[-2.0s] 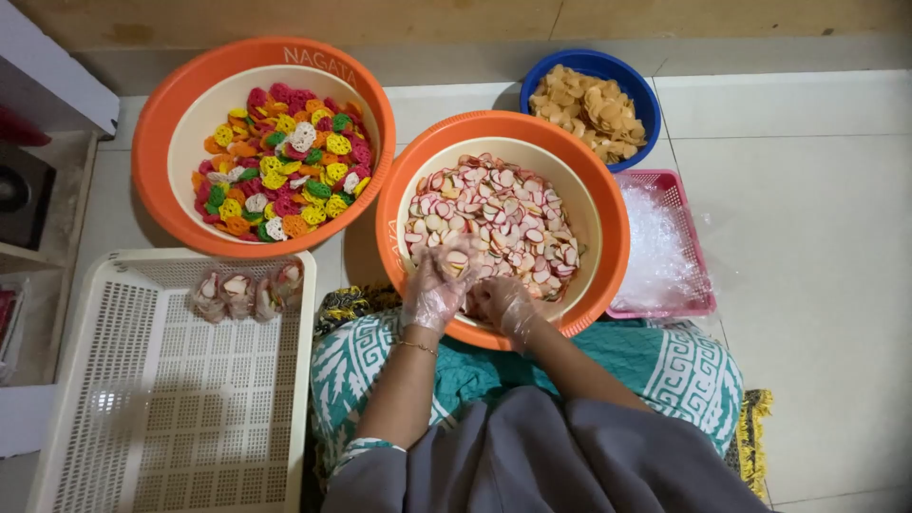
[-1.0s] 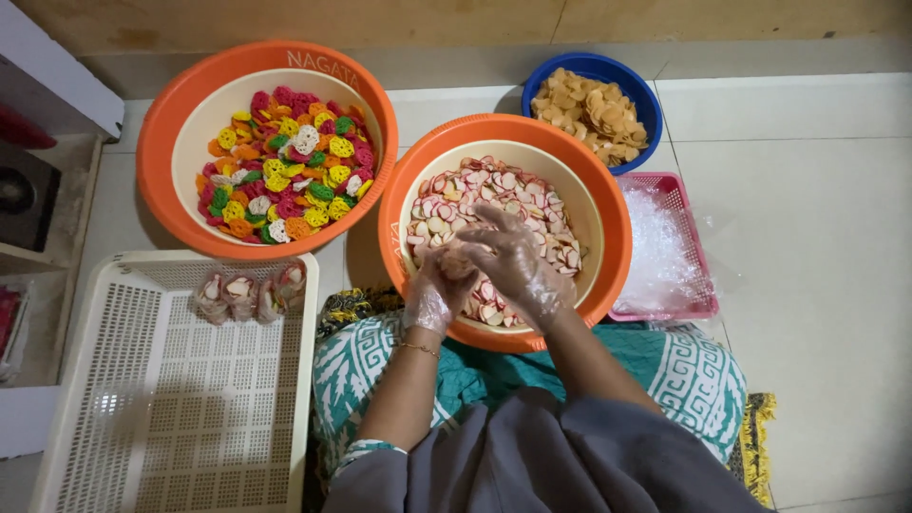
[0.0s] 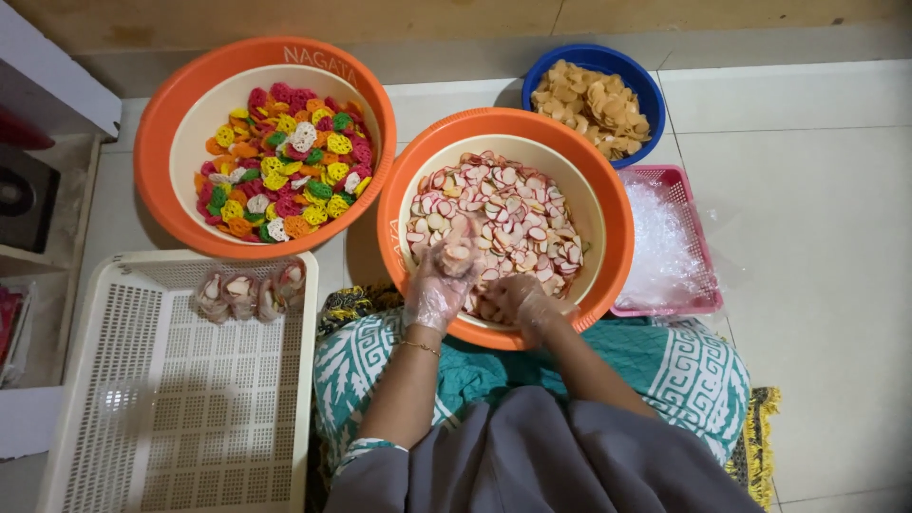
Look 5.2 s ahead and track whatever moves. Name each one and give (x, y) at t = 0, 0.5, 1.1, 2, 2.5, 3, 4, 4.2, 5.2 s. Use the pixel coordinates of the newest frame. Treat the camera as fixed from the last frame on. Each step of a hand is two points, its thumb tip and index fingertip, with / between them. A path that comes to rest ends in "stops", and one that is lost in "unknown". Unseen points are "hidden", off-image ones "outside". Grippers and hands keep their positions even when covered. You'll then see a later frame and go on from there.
right hand: (499, 288)/(497, 298) (484, 238)/(481, 237) (518, 235)/(513, 230) (522, 236)/(516, 229) (477, 238)/(476, 226) (467, 230)/(461, 211) (482, 301)/(489, 289) (494, 282)/(495, 274) (469, 236)/(466, 226)

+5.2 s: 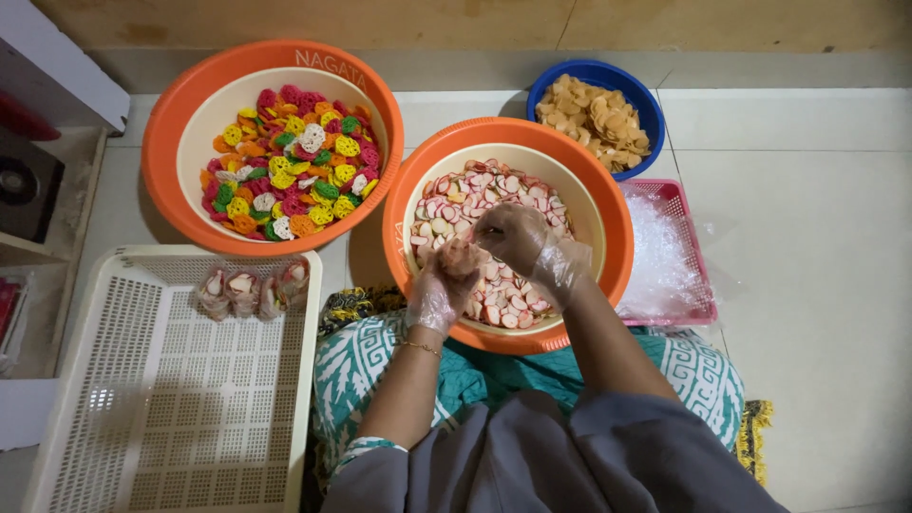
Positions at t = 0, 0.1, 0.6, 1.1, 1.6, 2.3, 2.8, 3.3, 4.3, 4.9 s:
left hand: (436, 243)/(455, 246) (435, 243)/(455, 245) (442, 240)/(458, 240) (439, 240)/(452, 244) (429, 243)/(447, 247) (433, 240)/(451, 244) (438, 242)/(454, 242) (451, 237)/(459, 227) (451, 249)/(462, 246) (448, 248)/(467, 245)
right hand: (474, 242)/(471, 232) (476, 240)/(472, 232) (483, 223)/(481, 214) (483, 328)/(491, 301) (513, 309)/(519, 294) (473, 226)/(478, 211) (478, 218)/(477, 207) (482, 323)/(498, 286) (514, 227)/(521, 205) (486, 224)/(476, 213)

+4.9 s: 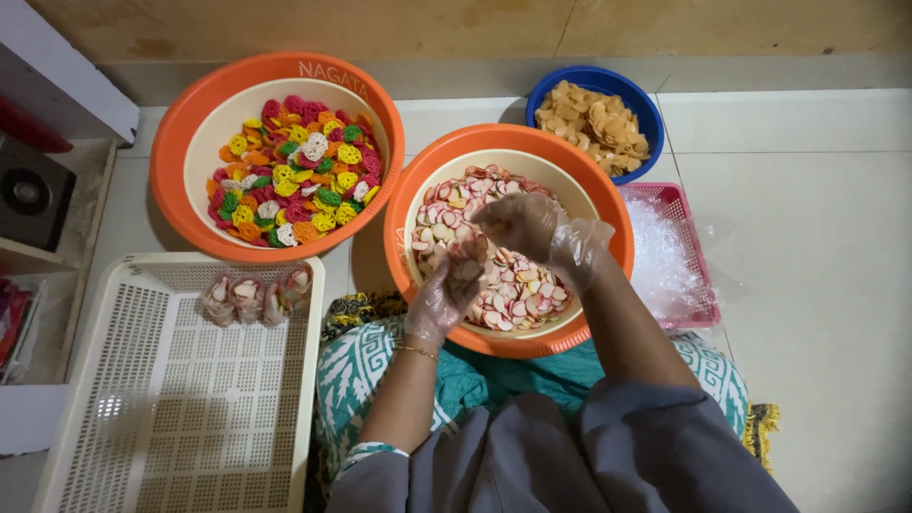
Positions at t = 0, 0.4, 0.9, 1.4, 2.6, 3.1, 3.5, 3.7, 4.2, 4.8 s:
right hand: (484, 228)/(473, 218) (480, 237)/(466, 229) (472, 235)/(457, 220) (467, 228)/(462, 217) (511, 225)/(509, 224) (480, 319)/(490, 309) (488, 313)/(491, 311) (505, 263)/(503, 257) (471, 239)/(475, 223) (498, 211)/(501, 200)

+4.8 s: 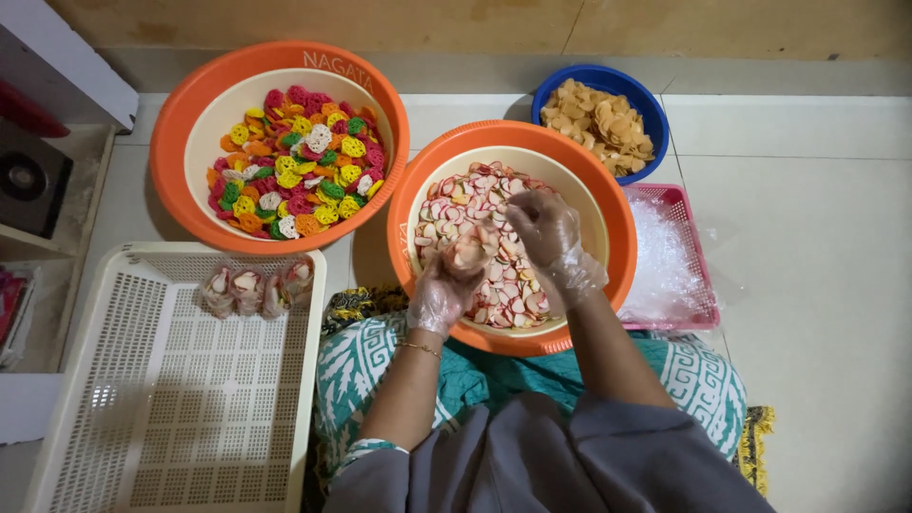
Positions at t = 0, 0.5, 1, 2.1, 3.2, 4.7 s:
clear plastic bag filled with pink-rimmed crackers: (466, 255) (464, 250) (462, 251) (464, 253) (469, 257) (498, 255)
left hand: (445, 247)/(463, 244) (436, 244)/(450, 247) (431, 245)/(447, 246) (438, 245)/(454, 243) (432, 253)/(457, 251) (507, 239)/(498, 219)
right hand: (505, 209)/(508, 198) (475, 318)/(488, 290) (490, 319)/(500, 305) (479, 226)/(483, 215) (486, 241)/(488, 243) (503, 234)/(498, 240)

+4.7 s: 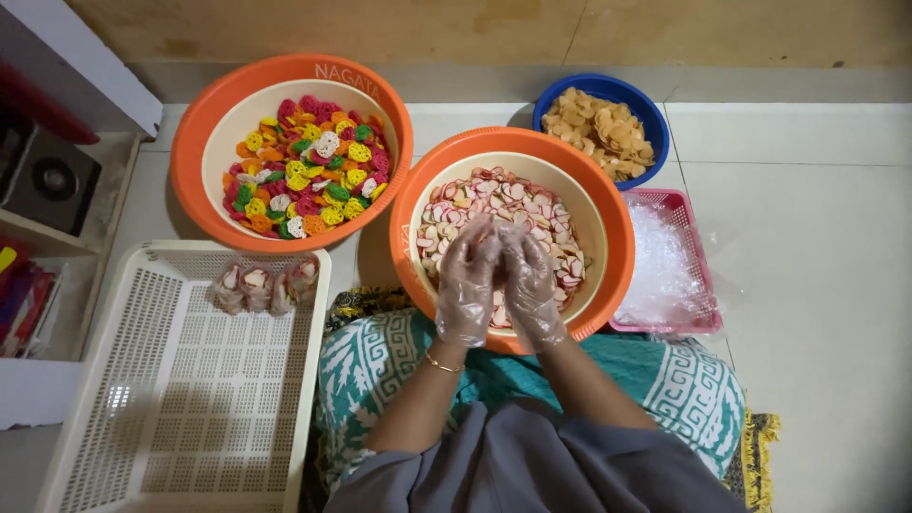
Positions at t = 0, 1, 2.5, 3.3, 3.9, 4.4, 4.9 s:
clear plastic bag filled with pink-rimmed crackers: (492, 252) (366, 281) (177, 287) (208, 311) stops
left hand: (501, 237)/(493, 218) (369, 265)/(363, 269) (188, 281)/(155, 271) (310, 285)/(277, 268) (657, 289)/(645, 263) (683, 284)/(673, 267) (669, 270)/(678, 267)
right hand: (497, 232)/(493, 238) (376, 261)/(386, 270) (187, 260)/(153, 244) (368, 248)/(362, 234) (627, 281)/(625, 253) (621, 287)/(626, 288) (633, 290)/(634, 288)

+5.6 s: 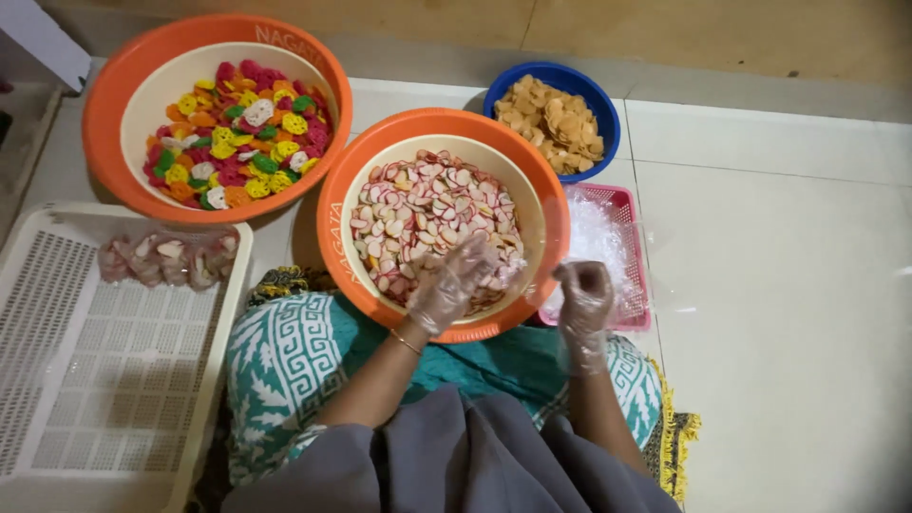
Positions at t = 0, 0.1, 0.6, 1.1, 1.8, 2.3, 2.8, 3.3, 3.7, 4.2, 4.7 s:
small clear plastic bag: (524, 268) (498, 269) (434, 288) (420, 252) (403, 255) (396, 248) (406, 250) (410, 252) (409, 258) (415, 255) (425, 257)
left hand: (491, 277)/(483, 246) (474, 270)/(471, 245) (425, 275)/(423, 269) (429, 268)/(411, 252) (398, 261)/(391, 256) (396, 244)/(389, 249) (407, 249)/(402, 253) (417, 255)/(412, 256) (420, 254)/(417, 256) stops
right hand: (560, 264)/(566, 271) (524, 272)/(530, 279) (448, 285)/(444, 287) (408, 272)/(422, 270) (416, 257)/(423, 261) (413, 307)/(426, 286) (424, 291)/(421, 294) (421, 276)/(428, 272) (422, 263)/(429, 262) (436, 264)/(442, 266) (444, 262)/(438, 251)

